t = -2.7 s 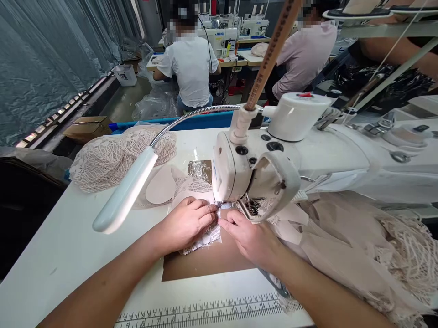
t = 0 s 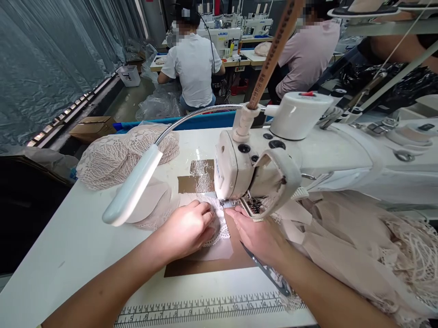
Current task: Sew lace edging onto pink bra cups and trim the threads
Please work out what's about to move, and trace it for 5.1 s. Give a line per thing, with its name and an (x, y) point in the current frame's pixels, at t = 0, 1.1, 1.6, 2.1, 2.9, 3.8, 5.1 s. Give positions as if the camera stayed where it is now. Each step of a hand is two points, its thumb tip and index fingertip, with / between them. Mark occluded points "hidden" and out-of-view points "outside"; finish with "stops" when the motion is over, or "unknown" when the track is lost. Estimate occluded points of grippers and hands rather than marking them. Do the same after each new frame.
pink bra cup with lace edging: (198, 220) (196, 214) (187, 201) (181, 194) (200, 251) (195, 268) (208, 263)
small black thread snips: hidden hidden hidden hidden (252, 240) (225, 223) (237, 226)
left hand: (215, 226)/(214, 220) (213, 223)/(221, 211) (208, 212)/(218, 206) (205, 208)/(215, 199) (213, 296)/(228, 276) (208, 236)/(212, 233) (189, 222)/(183, 228)
right hand: (239, 216)/(228, 212) (241, 231)/(227, 228) (235, 219)/(222, 209) (235, 223)/(223, 215) (259, 243)/(252, 245) (225, 229)/(214, 216) (227, 226)/(227, 234)

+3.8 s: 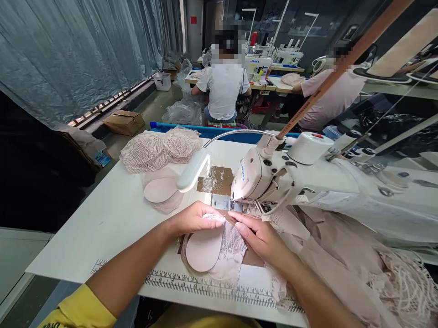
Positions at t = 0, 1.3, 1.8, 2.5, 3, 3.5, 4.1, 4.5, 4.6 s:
pink bra cup with lace edging: (208, 248) (217, 249) (221, 249) (217, 234) (220, 237) (216, 228) (211, 224) stops
small black thread snips: (237, 220) (245, 226) (247, 226) (240, 232) (240, 230) (237, 230) (234, 232) stops
left hand: (224, 224)/(225, 225) (207, 213)/(200, 217) (202, 217)/(204, 213) (219, 193)/(222, 194) (228, 225)/(233, 216) (222, 217)/(224, 215) (228, 221)/(226, 218) (228, 218)/(230, 218) (227, 218)/(229, 219)
right hand: (237, 224)/(228, 213) (237, 223)/(235, 232) (238, 225)/(237, 229) (244, 231)/(233, 225) (242, 228)/(234, 215) (245, 226)/(234, 215) (243, 230)/(233, 215) stops

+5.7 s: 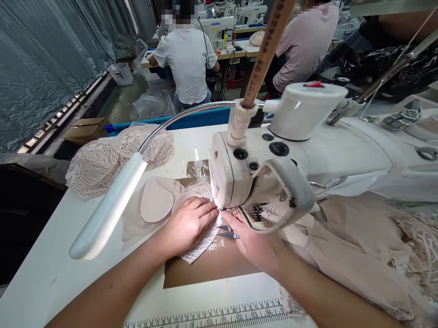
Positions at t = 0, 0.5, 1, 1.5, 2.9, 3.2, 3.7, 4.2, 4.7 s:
pink bra cup with lace edging: (198, 228) (198, 227) (198, 217) (212, 271) (214, 277) (219, 277) (218, 279) (217, 281) (210, 280)
small black thread snips: (229, 232) (229, 235) (230, 229) (237, 230) (238, 228) (241, 228) (240, 229) (236, 231) (226, 246)
left hand: (213, 221)/(220, 218) (212, 220)/(215, 221) (207, 215)/(215, 206) (206, 251)/(208, 233) (200, 237)/(191, 247) (202, 241)/(197, 244) (200, 236)/(188, 248) (205, 248)/(205, 243) (204, 241)/(206, 244)
right hand: (240, 226)/(223, 212) (237, 227)/(222, 215) (238, 226)/(223, 214) (229, 231)/(219, 219) (226, 232)/(232, 242) (229, 228)/(245, 240) (227, 227)/(244, 240) (226, 229)/(238, 243) (225, 248)/(215, 228)

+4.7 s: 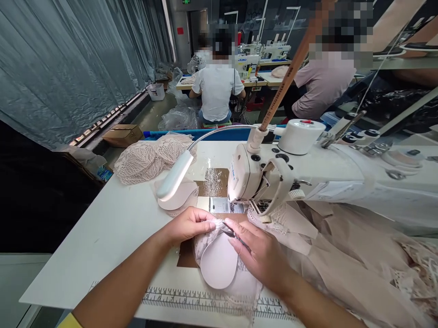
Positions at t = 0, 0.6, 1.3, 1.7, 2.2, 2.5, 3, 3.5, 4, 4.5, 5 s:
small black thread snips: (236, 236) (233, 231) (234, 226) (241, 236) (233, 230) (233, 230) (235, 232) (232, 230) (232, 234) (240, 234) (237, 236)
left hand: (219, 226)/(219, 233) (221, 230)/(220, 237) (221, 230)/(217, 236) (227, 238)/(222, 236) (224, 227)/(224, 234) stops
right hand: (235, 238)/(227, 221) (235, 235)/(229, 219) (236, 232)/(229, 215) (235, 233)/(230, 211) (236, 234)/(228, 219) (236, 234)/(229, 219) (235, 234)/(229, 219) (234, 235)/(227, 220) (233, 237)/(226, 221) (238, 234)/(227, 222) (233, 235)/(223, 223)

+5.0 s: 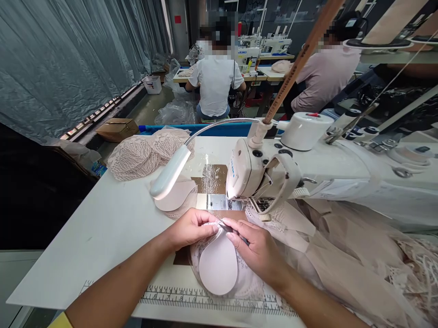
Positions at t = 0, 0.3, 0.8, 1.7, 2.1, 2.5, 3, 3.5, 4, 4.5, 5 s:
pink bra cup with lace edging: (219, 263) (219, 263) (205, 269) (209, 274) (205, 271) (205, 266) (210, 261) (205, 265) (204, 264) (203, 268) (203, 271)
small black thread snips: (235, 233) (237, 226) (236, 235) (235, 238) (238, 239) (225, 228) (242, 227) (232, 227) (229, 232) (229, 234) (224, 232)
left hand: (223, 228)/(223, 233) (222, 228)/(225, 234) (222, 240)/(216, 242) (214, 229)/(206, 224) (214, 226)/(208, 224) (209, 217)/(203, 214) (212, 215)/(211, 203) (221, 239)/(216, 236) (223, 236)/(224, 238) (223, 240)/(212, 248) (224, 242)/(211, 251)
right hand: (231, 233)/(221, 220) (236, 226)/(226, 216) (225, 239)/(227, 244) (225, 240)/(226, 241) (229, 238)/(224, 236) (224, 233)/(223, 230) (228, 232)/(227, 222) (228, 231)/(226, 230) (229, 235)/(224, 233) (228, 236)/(223, 235) (226, 233)/(223, 234)

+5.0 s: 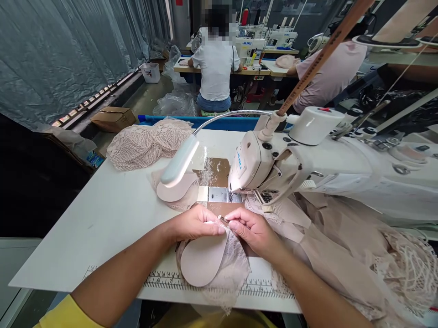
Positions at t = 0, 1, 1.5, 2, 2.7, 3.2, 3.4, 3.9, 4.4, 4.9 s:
pink bra cup with lace edging: (206, 258) (215, 257) (226, 263) (231, 269) (230, 264) (219, 252) (220, 252) (213, 263) (215, 266) (210, 256)
small black thread snips: (227, 222) (236, 225) (238, 229) (239, 226) (242, 224) (244, 222) (251, 224) (242, 226) (227, 244) (212, 263)
left hand: (228, 231)/(214, 239) (205, 208)/(202, 208) (224, 237)/(222, 240) (222, 237)/(225, 243) (223, 251)/(227, 249) (197, 232)/(195, 227) (202, 233)/(205, 226) (224, 232)/(219, 233) (232, 235)/(213, 244) (192, 191)/(190, 178)
right hand: (228, 223)/(224, 224) (231, 236)/(228, 234) (237, 245)/(233, 246) (232, 233)/(233, 235) (233, 228)/(236, 234) (233, 225)/(236, 229) (238, 230)/(241, 234) (238, 227)/(227, 218) (226, 232)/(220, 231) (226, 255)/(211, 253)

